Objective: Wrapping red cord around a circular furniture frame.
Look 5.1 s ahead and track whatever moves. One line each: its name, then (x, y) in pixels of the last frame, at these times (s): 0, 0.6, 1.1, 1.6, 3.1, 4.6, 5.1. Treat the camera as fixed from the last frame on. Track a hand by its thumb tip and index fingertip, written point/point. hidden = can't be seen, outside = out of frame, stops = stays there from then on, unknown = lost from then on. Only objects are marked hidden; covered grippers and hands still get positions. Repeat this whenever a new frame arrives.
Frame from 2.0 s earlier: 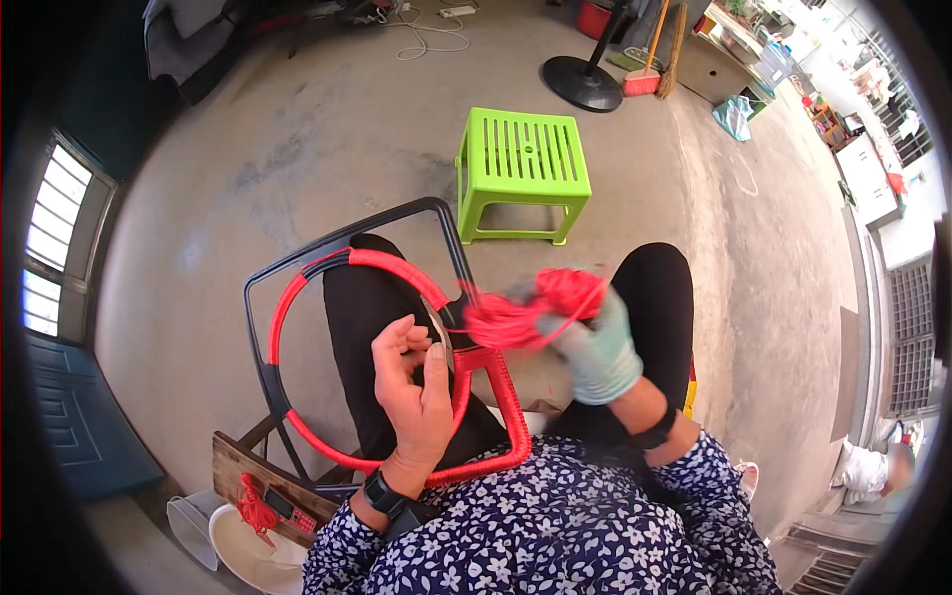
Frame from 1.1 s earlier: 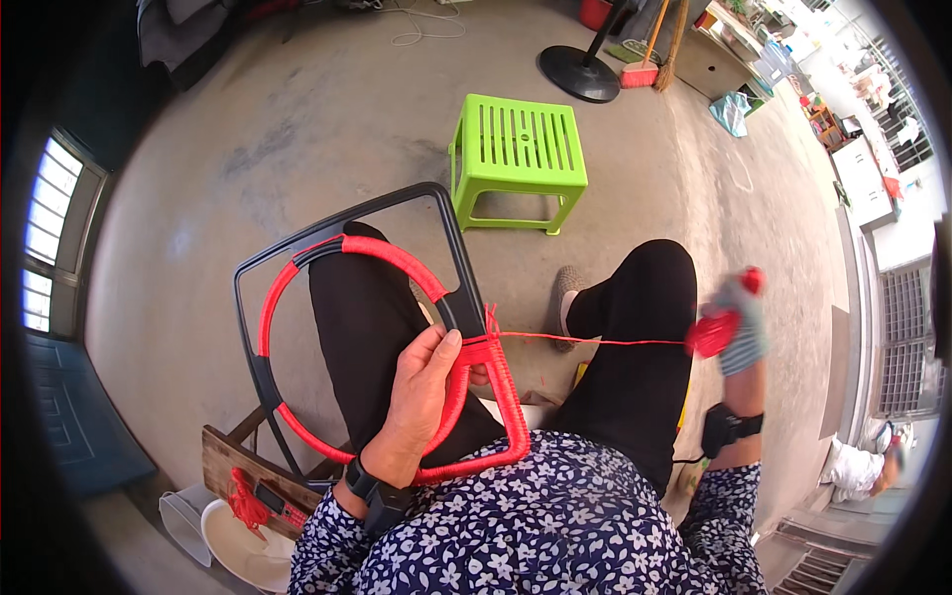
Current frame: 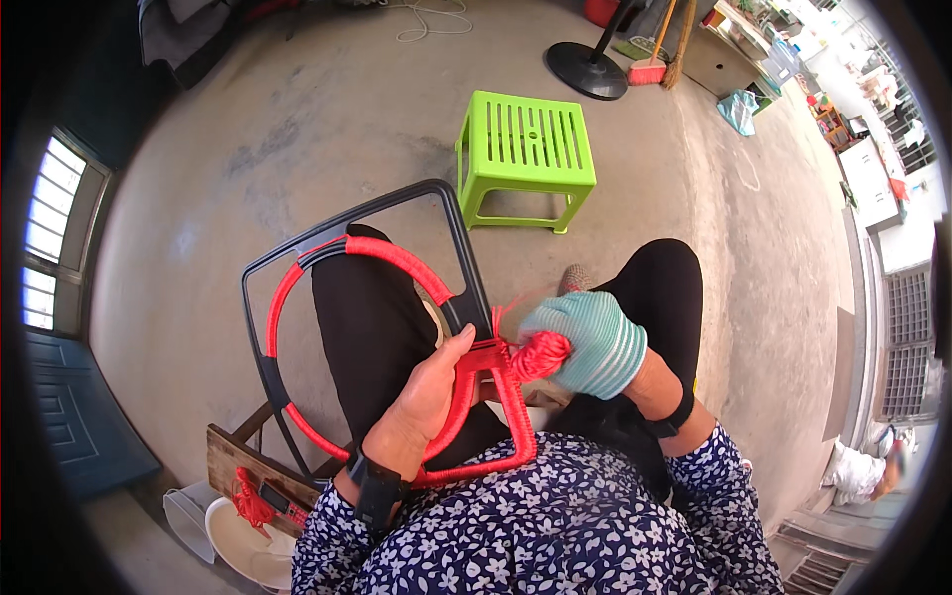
bundle of red cord: (543, 351) (585, 341) (588, 326) (622, 293) (720, 289) (558, 324) (536, 349)
left hand: (462, 326)/(507, 336) (476, 343)/(494, 325) (496, 355)/(502, 330) (455, 339)/(468, 350) (464, 342)/(475, 315) (467, 341)/(478, 329) (466, 343)/(481, 324)
right hand: (540, 355)/(518, 326) (579, 316)/(567, 331) (596, 278)/(595, 299) (610, 264)/(614, 253) (768, 313)/(745, 278) (519, 334)/(527, 325) (512, 368)/(503, 338)

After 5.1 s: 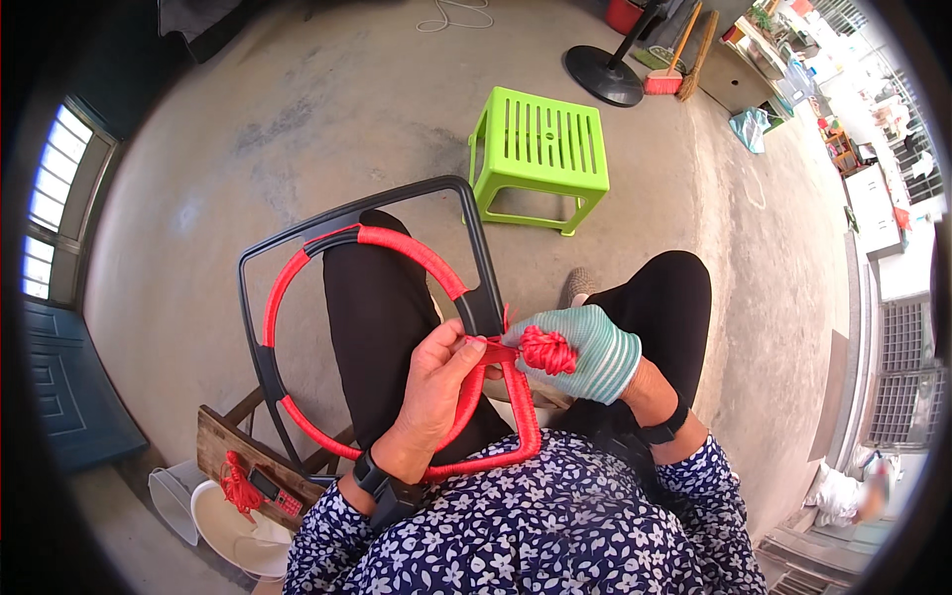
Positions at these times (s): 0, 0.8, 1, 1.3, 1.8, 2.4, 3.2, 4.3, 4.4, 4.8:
black furniture frame with red-wrapped ring: (384, 329) (385, 330) (387, 330) (383, 332) (404, 333) (414, 335) (403, 331) stops
bundle of red cord: (547, 351) (565, 338) (559, 357) (732, 332) (720, 424) (501, 295) stops
left hand: (477, 340)/(493, 322) (495, 346)/(497, 336) (500, 345)/(496, 338) (461, 332)/(473, 344) (496, 342)/(499, 356) (507, 349)/(511, 359) (498, 345)/(505, 353) (524, 348)/(520, 359) (520, 347)/(518, 355) (528, 355)/(531, 360)
right hand: (522, 368)/(515, 338) (525, 349)/(532, 355) (513, 370)/(520, 372) (767, 290)/(736, 286) (697, 414)/(710, 385) (544, 370)/(556, 353) (560, 330)/(559, 331) (539, 336)/(539, 326) (539, 336)/(540, 325) (544, 343)/(523, 325)

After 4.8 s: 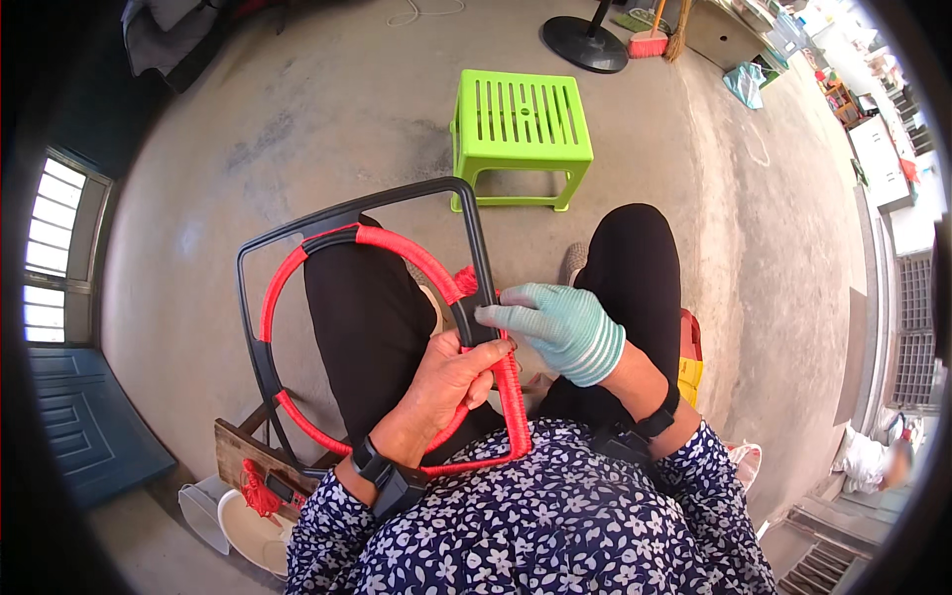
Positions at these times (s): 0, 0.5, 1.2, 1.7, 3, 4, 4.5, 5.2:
black furniture frame with red-wrapped ring: (379, 327) (376, 326) (145, 443) (156, 360) (382, 332) stops
bundle of red cord: (470, 283) (470, 283) (444, 380) (486, 326) (497, 355) (684, 295) (655, 304) (597, 304)
right hand: (518, 329)/(492, 312) (512, 333)/(510, 316) (491, 359)/(488, 294) (480, 331)/(484, 297) (478, 360)/(462, 322) (678, 283)/(673, 271) (632, 287)/(619, 275) (597, 265)/(589, 288)

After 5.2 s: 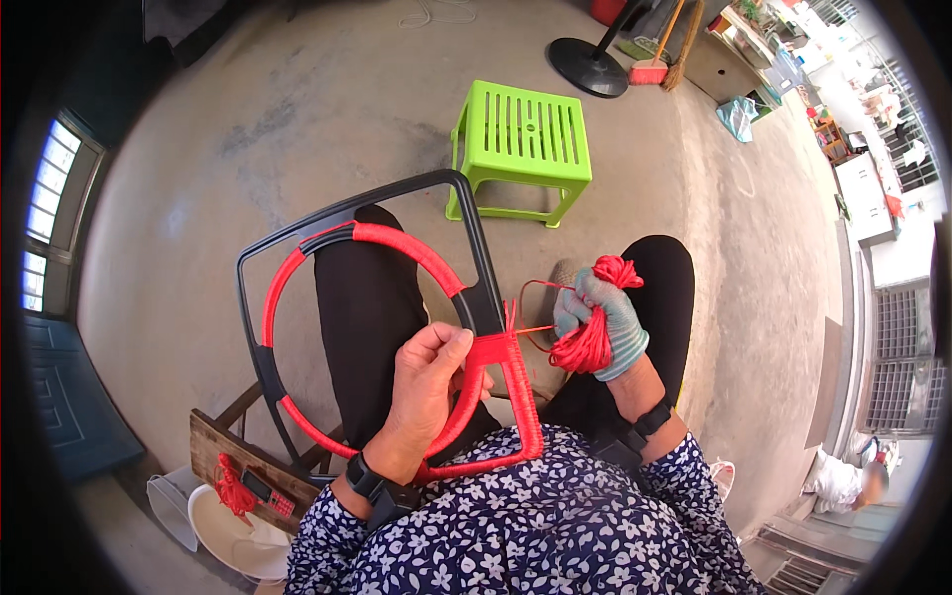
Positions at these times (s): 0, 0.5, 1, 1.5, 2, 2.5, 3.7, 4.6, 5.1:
bundle of red cord: (597, 317) (466, 298) (451, 307) (737, 303) (543, 333) (529, 336) (597, 314) (525, 373) (448, 334)
left hand: (460, 331)/(467, 344) (437, 329)/(423, 287) (452, 332)/(463, 315) (456, 326)/(461, 307) (459, 333)/(466, 323) (460, 333)/(467, 327) (459, 325)/(463, 330) (461, 331)/(478, 323) (466, 375)/(450, 339)
right hand: (603, 279)/(593, 300) (499, 327)/(473, 297) (500, 327)/(502, 295) (770, 283)/(750, 269) (513, 338)/(510, 317) (507, 340)/(502, 301) (580, 271)/(576, 288) (508, 383)/(501, 357) (475, 337)/(453, 285)

